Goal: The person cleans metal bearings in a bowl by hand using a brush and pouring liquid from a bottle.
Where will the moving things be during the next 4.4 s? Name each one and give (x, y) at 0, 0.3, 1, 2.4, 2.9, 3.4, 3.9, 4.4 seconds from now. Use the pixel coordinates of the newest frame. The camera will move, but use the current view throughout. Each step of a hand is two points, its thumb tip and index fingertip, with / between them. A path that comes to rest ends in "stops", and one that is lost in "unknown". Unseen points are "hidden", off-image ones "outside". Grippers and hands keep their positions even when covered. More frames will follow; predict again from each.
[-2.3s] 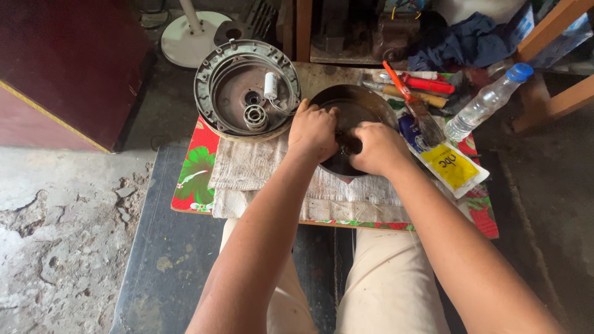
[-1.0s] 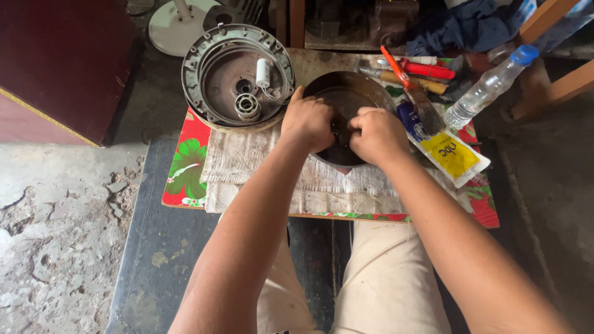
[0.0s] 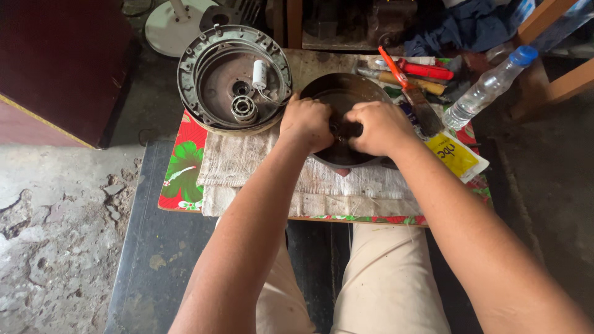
right hand: (352, 143)/(347, 119) (355, 136)/(354, 124) (363, 135)/(353, 130) (362, 141)/(349, 132) (363, 141)/(350, 131) (363, 139)/(350, 129) (363, 142)/(354, 134) (363, 138)/(351, 129)

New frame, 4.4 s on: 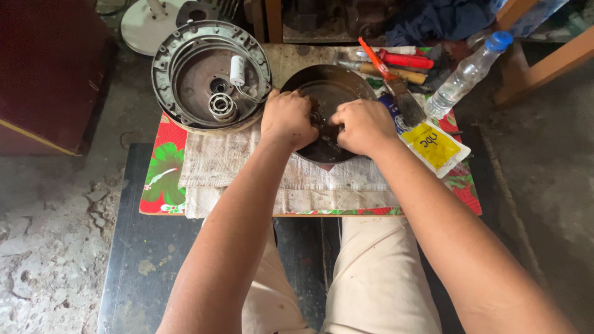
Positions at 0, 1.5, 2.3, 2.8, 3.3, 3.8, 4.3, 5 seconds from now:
small oily ball bearing: (330, 136) (330, 143) (329, 137) (333, 115) (348, 96) (341, 83) (344, 93) (324, 134)
left hand: (313, 130)/(308, 112) (310, 130)/(315, 121) (315, 132)/(308, 119) (316, 130)/(317, 110) (357, 124)/(339, 62) (310, 58)/(319, 48) (323, 68)/(312, 57) (306, 107)/(311, 68)
right hand: (345, 134)/(333, 125) (347, 138)/(337, 131) (336, 149)/(334, 121) (338, 127)/(333, 106) (347, 94)/(352, 70) (350, 74)/(364, 59) (343, 112)/(344, 94) (329, 143)/(323, 130)

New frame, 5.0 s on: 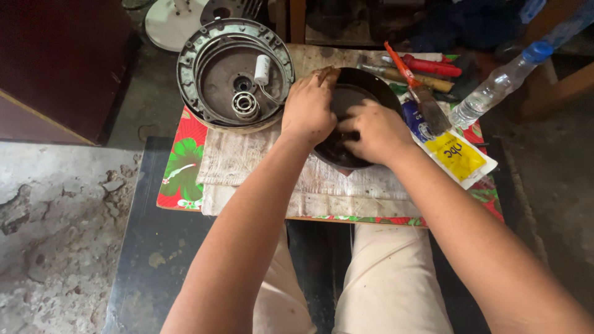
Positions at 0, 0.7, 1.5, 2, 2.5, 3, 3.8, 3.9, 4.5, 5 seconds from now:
small oily ball bearing: (343, 136) (344, 137) (347, 138) (348, 137) (348, 133) (345, 130) (354, 136) stops
right hand: (348, 147)/(342, 132) (342, 145)/(342, 133) (346, 149)/(345, 138) (346, 147)/(344, 136) (347, 151)/(344, 123) (348, 145)/(350, 116) (352, 142)/(344, 134) (351, 142)/(345, 132) (356, 143)/(344, 134) (352, 141)/(348, 128)

